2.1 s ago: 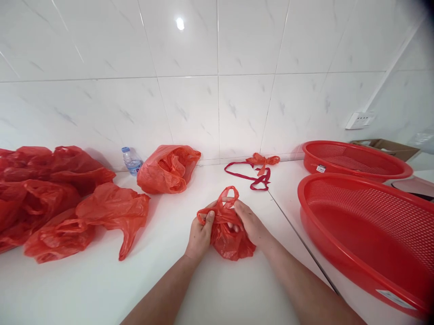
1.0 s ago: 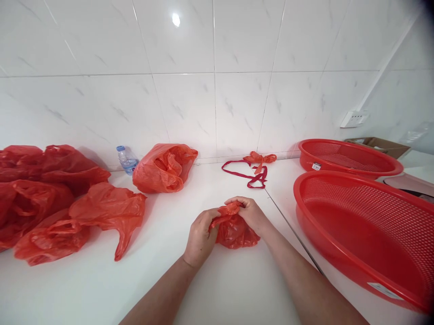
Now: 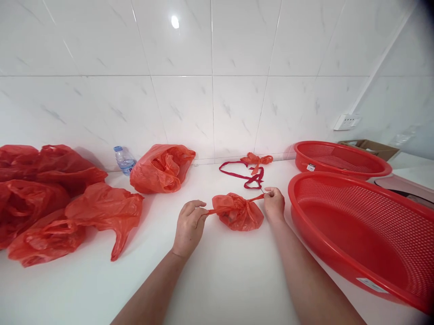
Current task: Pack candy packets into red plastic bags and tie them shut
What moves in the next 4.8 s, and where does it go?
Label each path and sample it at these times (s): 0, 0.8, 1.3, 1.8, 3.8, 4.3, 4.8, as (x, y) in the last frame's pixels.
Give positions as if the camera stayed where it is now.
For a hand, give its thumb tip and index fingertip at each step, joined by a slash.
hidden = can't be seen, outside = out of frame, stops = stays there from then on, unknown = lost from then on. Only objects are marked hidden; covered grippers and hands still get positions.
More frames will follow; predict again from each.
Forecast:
small red plastic bag: (237, 213) (218, 225) (143, 269) hidden outside stops
red plastic bag: (108, 209) (108, 209) (108, 209) (108, 209) (214, 214) (218, 215) (219, 216)
left hand: (204, 213)/(209, 214) (226, 239)/(221, 213) (152, 247)/(155, 245) unknown
right hand: (267, 196)/(265, 190) (226, 217)/(223, 218) stops

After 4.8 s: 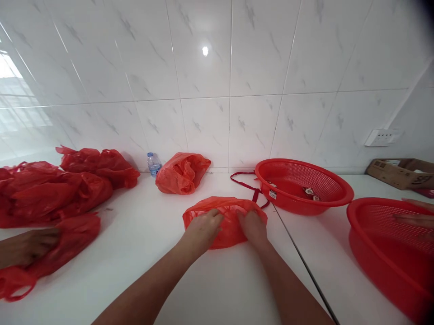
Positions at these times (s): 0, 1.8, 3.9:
red plastic bag: (226, 221) (235, 224) hidden
left hand: (218, 232)/(223, 221) (219, 227)/(227, 210) unknown
right hand: (239, 208)/(242, 219) (244, 212)/(240, 203) (305, 226)/(291, 215)

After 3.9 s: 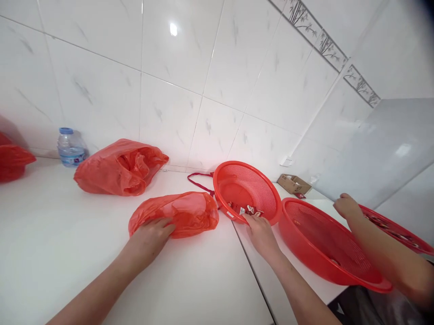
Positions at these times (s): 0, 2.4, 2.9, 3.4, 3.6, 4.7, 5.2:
red plastic bag: hidden (171, 224) (174, 224) (178, 224) (181, 223) (184, 225) (184, 226)
red plastic basket: (247, 192) (275, 187) stops
bunch of red candy packets: hidden (268, 258) (267, 254) (270, 234) (272, 223) (178, 223) (178, 223)
right hand: (251, 224)/(241, 216) (271, 264)/(270, 235) (271, 271)/(266, 244) unknown

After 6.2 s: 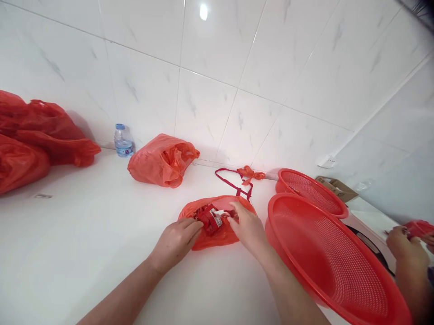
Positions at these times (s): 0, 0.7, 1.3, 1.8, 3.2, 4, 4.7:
red plastic bag: (217, 222) (213, 221) (219, 218) (215, 214) (212, 213) (215, 236) (219, 243)
left hand: (194, 230)/(202, 228) (184, 211)/(186, 204) (194, 196)/(186, 181) (203, 213)/(202, 214) (184, 205)/(185, 199) (195, 212)/(196, 213) unknown
right hand: (234, 216)/(232, 209) (247, 220)/(243, 210) (249, 219)/(245, 210) (237, 224)/(236, 210) (248, 206)/(242, 190) (242, 209)/(245, 213) (224, 218)/(213, 214)

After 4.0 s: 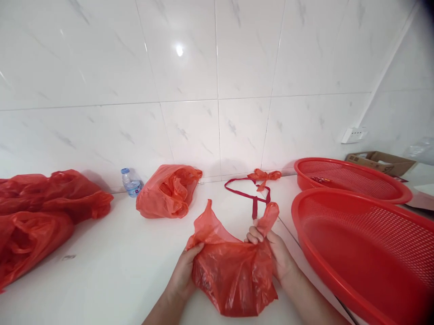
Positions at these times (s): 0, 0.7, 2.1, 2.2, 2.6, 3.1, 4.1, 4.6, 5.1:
red plastic bag: (234, 269) (235, 278) (238, 287) (239, 288) (240, 291) (246, 276) (248, 278) (155, 277) (74, 284)
right hand: (258, 227)/(262, 232) (236, 246)/(225, 242) (237, 254)/(230, 233) (235, 254)/(229, 238) (243, 247)/(234, 245) (257, 228)/(251, 224) unknown

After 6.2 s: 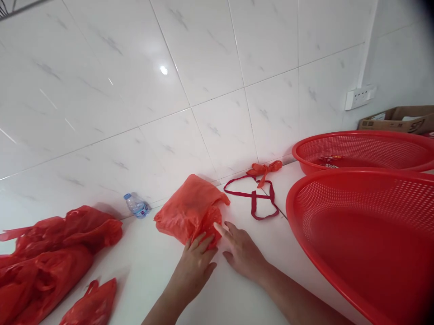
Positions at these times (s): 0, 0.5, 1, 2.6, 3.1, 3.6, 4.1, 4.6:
red bag stuffed with bags: (191, 210) (191, 199) (172, 199) (168, 203) (167, 203) (162, 204) stops
empty red plastic bag: hidden (213, 223) (218, 212) (234, 209) (239, 210) (243, 211) (242, 203) (236, 206)
left hand: (212, 261)/(219, 253) (196, 232)/(195, 206) (181, 218)/(174, 210) (191, 215)/(186, 210) (190, 208)/(180, 209) (184, 209)/(175, 208) (183, 207)/(178, 206) (184, 208)/(181, 206)
right hand: (230, 250)/(217, 225) (230, 240)/(224, 235) (245, 223)/(244, 220) (266, 200)/(261, 212) unknown

